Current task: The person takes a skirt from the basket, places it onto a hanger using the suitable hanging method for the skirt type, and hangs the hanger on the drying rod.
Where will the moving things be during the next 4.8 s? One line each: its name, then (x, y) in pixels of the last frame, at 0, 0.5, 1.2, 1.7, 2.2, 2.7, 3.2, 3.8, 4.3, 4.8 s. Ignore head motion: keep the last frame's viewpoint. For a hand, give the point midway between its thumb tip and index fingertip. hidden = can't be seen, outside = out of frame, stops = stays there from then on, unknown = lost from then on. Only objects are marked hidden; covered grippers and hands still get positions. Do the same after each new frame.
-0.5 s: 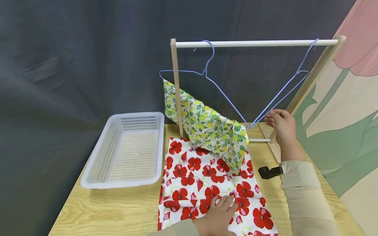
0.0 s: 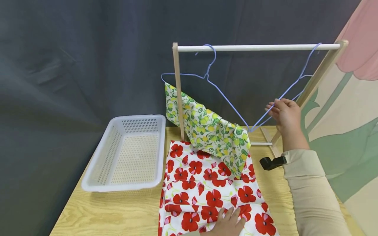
red floral skirt: (213, 192) (213, 192) (213, 192) (211, 190) (211, 188) (210, 187) stops
blue wire hanger: (292, 88) (292, 88) (289, 85) (288, 95) (287, 117) (282, 145) (278, 160) (275, 174) (271, 181) (269, 184)
left hand: (249, 228) (250, 221) (247, 220) (245, 212) (243, 207) (238, 202) (234, 197) (233, 199) (233, 199) (231, 195)
right hand: (280, 99) (284, 94) (286, 91) (288, 101) (289, 126) (285, 156) (282, 173) (279, 189) (278, 198) (277, 201)

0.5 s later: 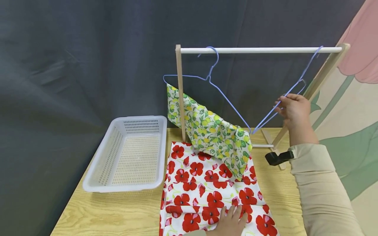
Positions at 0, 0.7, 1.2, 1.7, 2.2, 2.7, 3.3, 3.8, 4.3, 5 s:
red floral skirt: (213, 193) (213, 193) (213, 191) (212, 189) (211, 188) (211, 188) (209, 188) stops
blue wire hanger: (294, 90) (291, 87) (290, 97) (289, 119) (283, 147) (279, 162) (277, 177) (272, 183) (270, 187) (267, 186)
left hand: (251, 223) (248, 222) (246, 214) (244, 209) (239, 204) (235, 199) (234, 200) (234, 201) (232, 196) (228, 190)
right hand: (286, 96) (288, 94) (290, 103) (291, 128) (287, 158) (284, 176) (281, 191) (279, 201) (279, 203) (273, 202)

